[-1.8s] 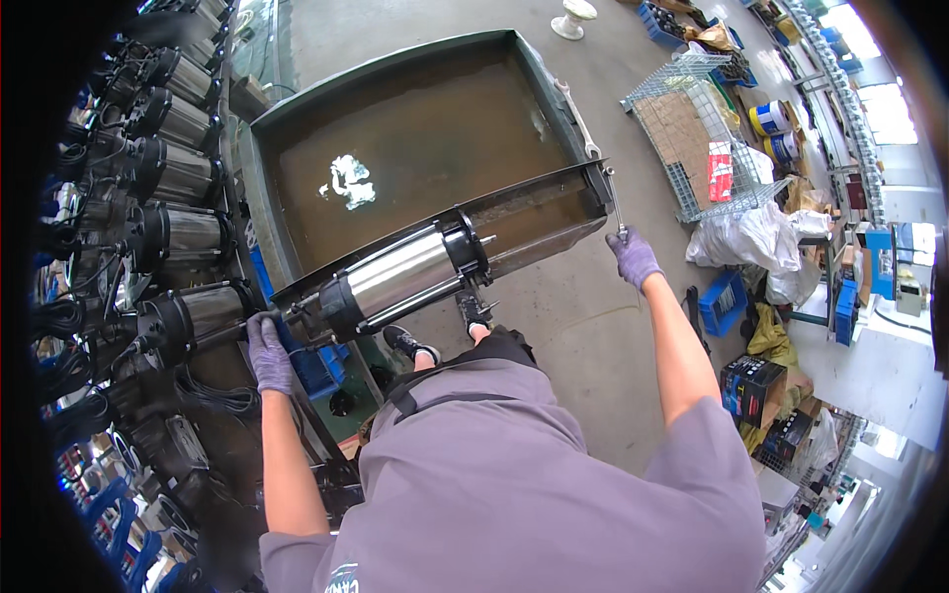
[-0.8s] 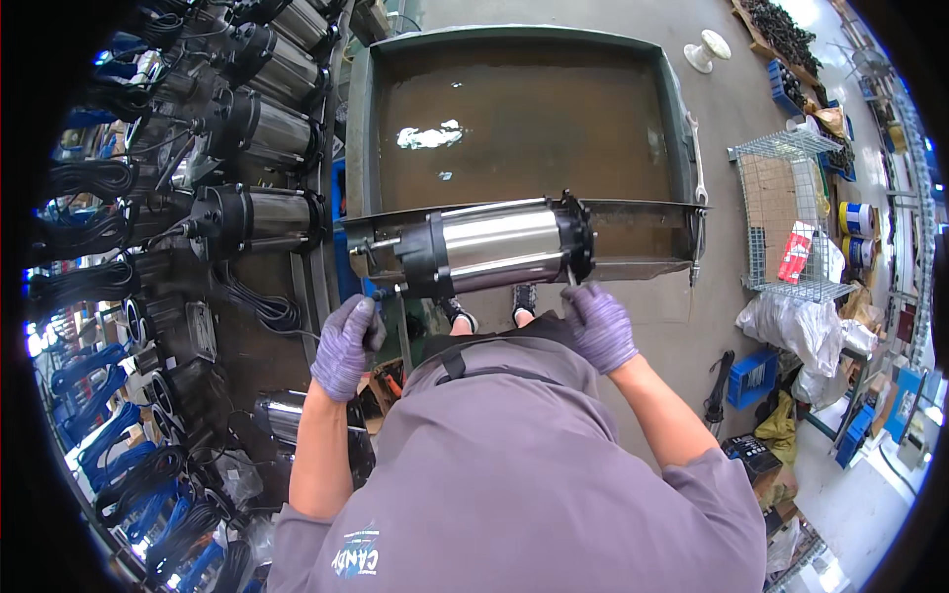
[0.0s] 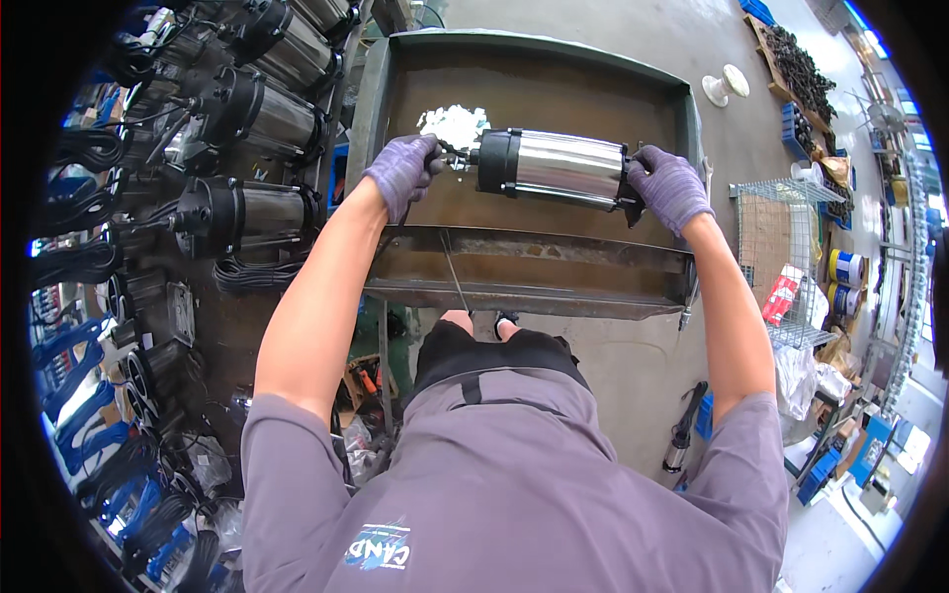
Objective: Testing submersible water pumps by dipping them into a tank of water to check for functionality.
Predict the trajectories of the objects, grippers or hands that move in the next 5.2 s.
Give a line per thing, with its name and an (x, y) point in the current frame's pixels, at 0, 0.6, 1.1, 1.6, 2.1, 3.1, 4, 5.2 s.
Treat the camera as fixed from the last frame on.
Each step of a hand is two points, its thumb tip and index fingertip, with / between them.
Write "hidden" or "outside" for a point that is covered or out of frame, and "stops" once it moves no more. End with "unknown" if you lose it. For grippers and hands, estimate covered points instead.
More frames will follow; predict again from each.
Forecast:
stainless steel submersible pump with black ends and cable: (558, 168) (529, 182) stops
left hand: (435, 136)/(440, 152) (432, 162)/(434, 179) (404, 181)/(398, 182) (397, 179)/(389, 181) (390, 180)/(382, 181) (380, 181)/(372, 182) stops
right hand: (631, 164)/(638, 170) (582, 175)/(598, 172) (581, 177)/(587, 169) (654, 207)/(659, 210) stops

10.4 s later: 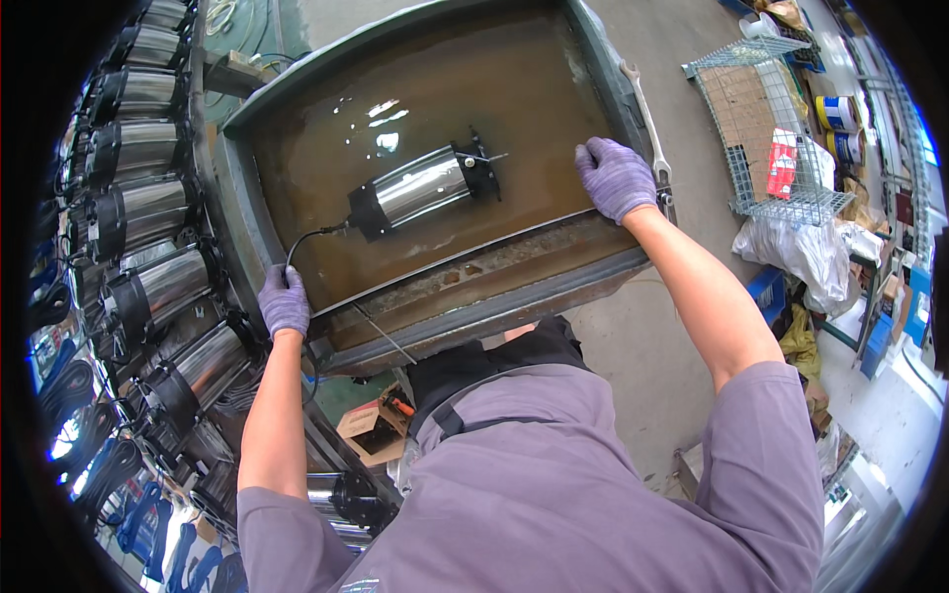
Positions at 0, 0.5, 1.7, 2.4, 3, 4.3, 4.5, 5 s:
right hand: (582, 148)/(592, 156) (581, 148)/(591, 156) (581, 147)/(590, 156) (583, 147)/(595, 156) (589, 145)/(600, 148) (479, 158)/(487, 147) stops

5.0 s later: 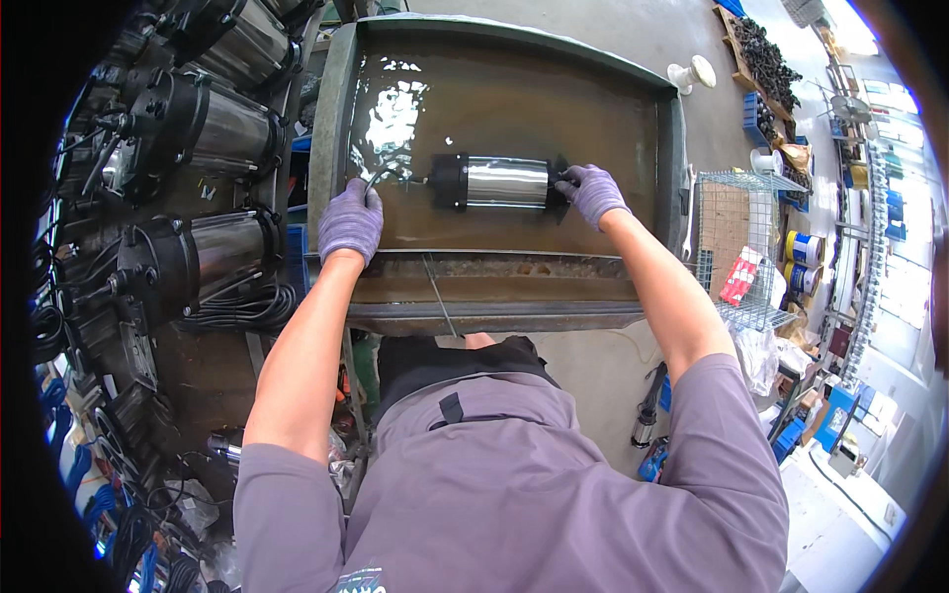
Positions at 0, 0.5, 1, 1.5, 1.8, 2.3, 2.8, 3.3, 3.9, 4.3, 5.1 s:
stainless steel submersible pump with black ends and cable: (498, 182) (496, 181) (496, 182) (509, 178) (576, 166) (577, 233) (484, 287) (482, 240) (478, 306) (471, 313) (469, 313)
left hand: (370, 190)/(361, 194) (369, 190)/(359, 195) (374, 191)/(363, 196) (369, 179)/(360, 179) (398, 189)/(386, 161) (399, 196)/(396, 218) (325, 261)/(327, 281) (309, 200)/(313, 223) (339, 304)/(340, 325) (336, 334)/(333, 348) (564, 499)/(530, 465)
right hand: (559, 181)/(567, 177) (566, 170)/(576, 170) (557, 183)/(566, 174) (567, 150)/(575, 141) (644, 138)/(652, 121) (696, 202)/(693, 196) (577, 225)/(583, 230) (554, 149)/(558, 150) (559, 296)/(569, 290) (546, 327)/(558, 320) (555, 316)/(558, 308)

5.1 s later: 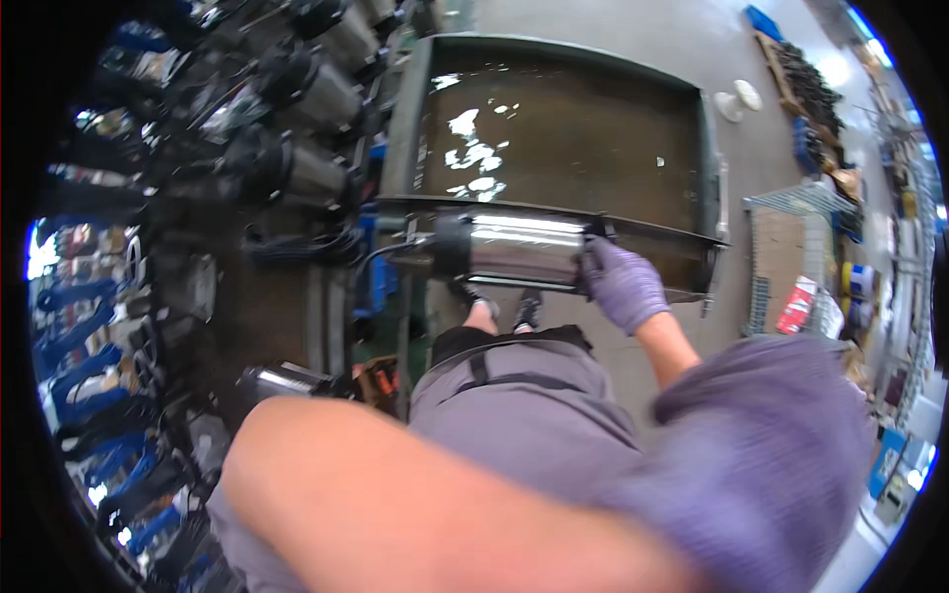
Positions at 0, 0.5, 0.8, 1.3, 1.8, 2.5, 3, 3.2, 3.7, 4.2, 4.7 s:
left hand: (572, 377)/(543, 345) (506, 399)/(478, 356) (374, 252)/(373, 240) (407, 240)/(396, 234) (412, 257)/(419, 278) (429, 211)/(425, 213) (430, 198)/(428, 218) (426, 218)/(426, 200) (431, 204)/(429, 222) (428, 195)/(428, 212) (424, 202)/(426, 210)
right hand: (591, 258)/(596, 257) (588, 266)/(595, 264) (595, 263)/(605, 256) (600, 205)/(608, 230) (607, 240)/(613, 248) (610, 246)/(622, 251) (611, 233)/(616, 221) stops

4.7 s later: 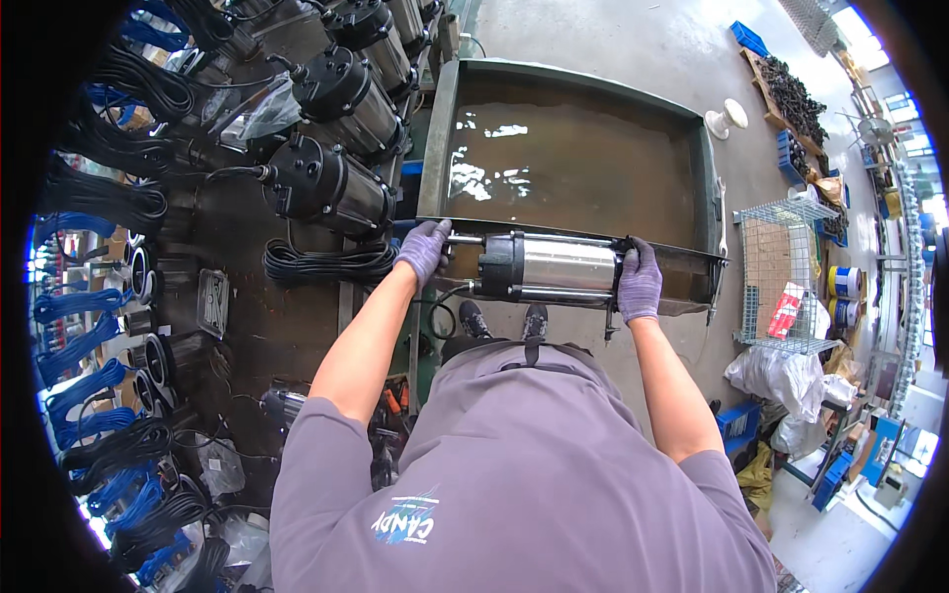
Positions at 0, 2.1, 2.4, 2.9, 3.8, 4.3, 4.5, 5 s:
left hand: (451, 226)/(451, 233) (476, 288)/(464, 269) (468, 299)/(457, 276) (454, 268)/(451, 272) (462, 252)/(457, 260) stops
right hand: (632, 250)/(634, 239) (628, 252)/(637, 241) (630, 285)/(638, 278) (629, 259)/(635, 264) (630, 288)/(636, 284) (622, 292)/(622, 281) (618, 294)/(634, 278) (630, 289)/(644, 277)

